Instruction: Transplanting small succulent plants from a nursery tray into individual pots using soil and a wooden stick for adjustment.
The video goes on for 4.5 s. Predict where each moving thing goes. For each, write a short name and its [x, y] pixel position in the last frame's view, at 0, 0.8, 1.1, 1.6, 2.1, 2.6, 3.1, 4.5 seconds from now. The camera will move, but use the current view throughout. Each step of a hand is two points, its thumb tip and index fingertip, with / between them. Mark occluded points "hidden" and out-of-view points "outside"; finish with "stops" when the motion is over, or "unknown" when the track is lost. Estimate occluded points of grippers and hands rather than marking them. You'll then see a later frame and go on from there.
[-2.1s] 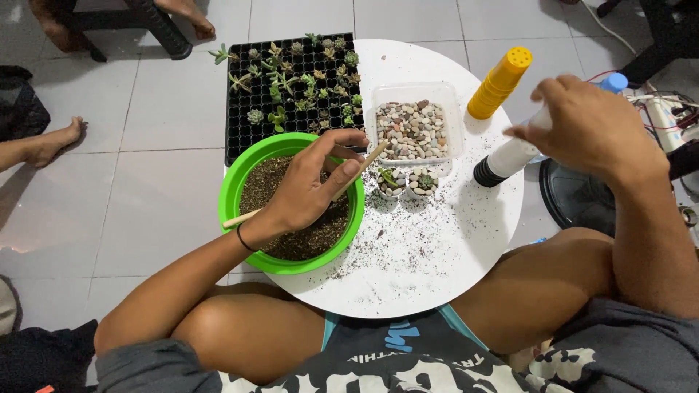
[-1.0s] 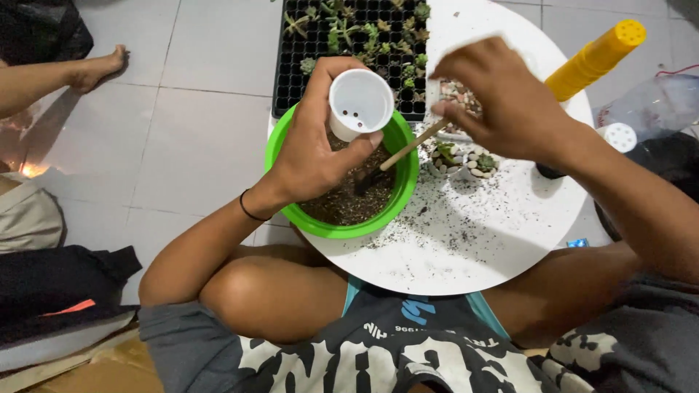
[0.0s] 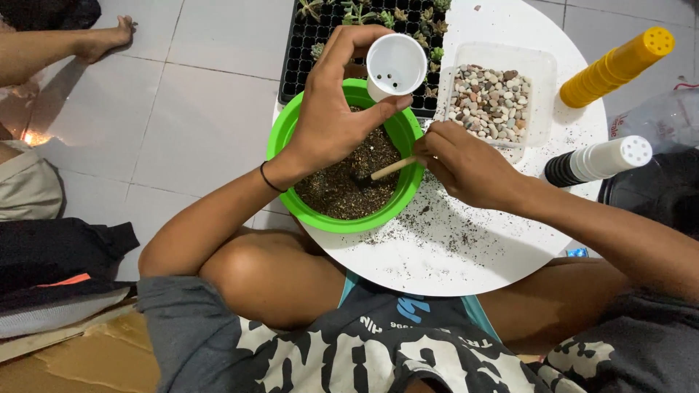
small white plastic pot: [395, 68] [371, 69] [353, 73] [368, 113] [387, 121] [387, 113] [369, 88] [375, 90]
mini shovel with wooden handle: [406, 163] [411, 164] [432, 148] [465, 107] [471, 105] [481, 102] [455, 141] [417, 163]
left hand: [411, 95]/[392, 39] [382, 96]/[365, 43] [366, 100]/[346, 47] [375, 140]/[373, 90] [386, 152]/[390, 100] [387, 144]/[389, 98] [375, 117]/[364, 68] [379, 119]/[370, 70]
right hand: [423, 162]/[420, 154] [434, 155]/[433, 143] [468, 135]/[470, 118] [524, 93]/[540, 71] [513, 97]/[535, 68] [532, 105]/[545, 90] [482, 136]/[492, 109] [431, 161]/[424, 140]

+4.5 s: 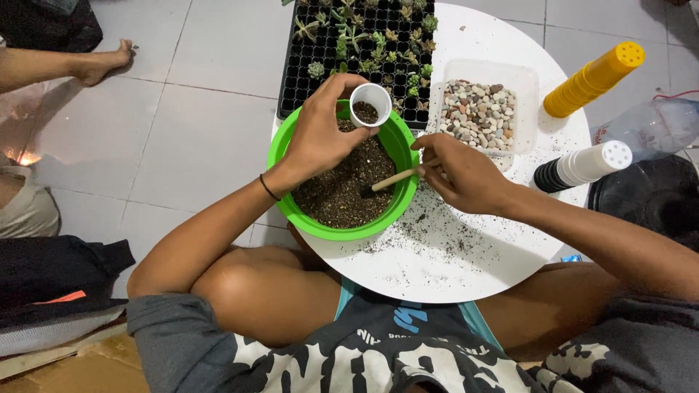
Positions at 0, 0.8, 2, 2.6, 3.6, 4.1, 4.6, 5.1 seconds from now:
small white plastic pot: [369, 106] [354, 107] [373, 139] [368, 131] [370, 124] [372, 123] [372, 122] [368, 119]
mini shovel with wooden handle: [411, 174] [437, 147] [446, 128] [433, 166] [414, 170] stops
left hand: [374, 132]/[364, 87] [358, 131]/[350, 89] [374, 164]/[375, 124] [364, 155]/[367, 113] [367, 149]/[368, 106] stops
right hand: [425, 171]/[417, 152] [474, 135]/[472, 108] [479, 131]/[494, 106] [456, 159]/[446, 142] [432, 167]/[426, 161] [426, 165]/[431, 161] [427, 160]/[432, 161] [435, 157]/[437, 161]

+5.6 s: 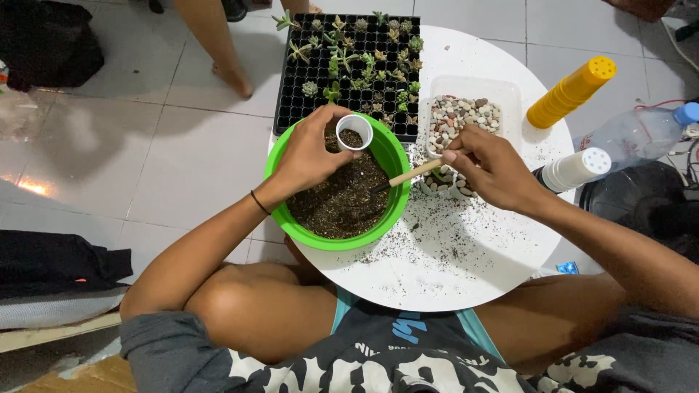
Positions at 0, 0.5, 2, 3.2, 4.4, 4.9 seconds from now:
small white plastic pot: [354, 133] [354, 140] [368, 159] [361, 144] stops
mini shovel with wooden handle: [419, 170] [430, 157] [433, 146] [411, 187] [401, 189] [400, 190]
left hand: [354, 160]/[351, 117] [356, 166]/[353, 125] [361, 181]/[369, 144] [359, 169]/[360, 129] stops
right hand: [447, 153]/[447, 159] [462, 136]/[462, 143] [461, 147]/[458, 138] [425, 186]/[424, 180] [416, 185]/[415, 183] [411, 187]/[406, 182]

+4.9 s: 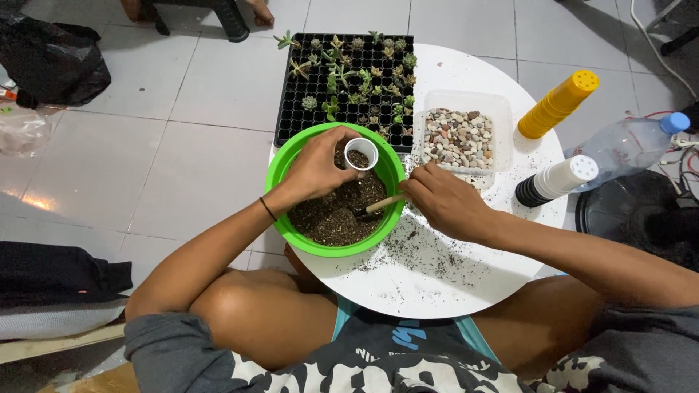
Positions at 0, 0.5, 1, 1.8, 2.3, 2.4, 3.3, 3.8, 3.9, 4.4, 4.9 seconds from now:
mini shovel with wooden handle: [398, 199] [398, 198] [398, 197] [398, 197] [402, 190] [403, 189] [419, 173] [427, 152] [428, 151] [432, 150] [436, 151]
left hand: [359, 177]/[359, 139] [359, 179]/[358, 140] [355, 178]/[356, 140] [357, 177]/[356, 139] [353, 176]/[352, 137] [352, 177]/[351, 139] [345, 178]/[345, 142] [349, 183]/[352, 146] [352, 182]/[354, 145] [360, 185]/[365, 148] [366, 184]/[371, 146]
right hand: [407, 195]/[403, 191] [409, 194]/[400, 189] [412, 194]/[401, 184] [417, 192]/[407, 182] [426, 185]/[417, 173] [426, 183]/[418, 171] [450, 165]/[444, 149] [467, 143]/[461, 128] [467, 141]/[462, 126] [463, 144]/[461, 126] [464, 147]/[464, 125]

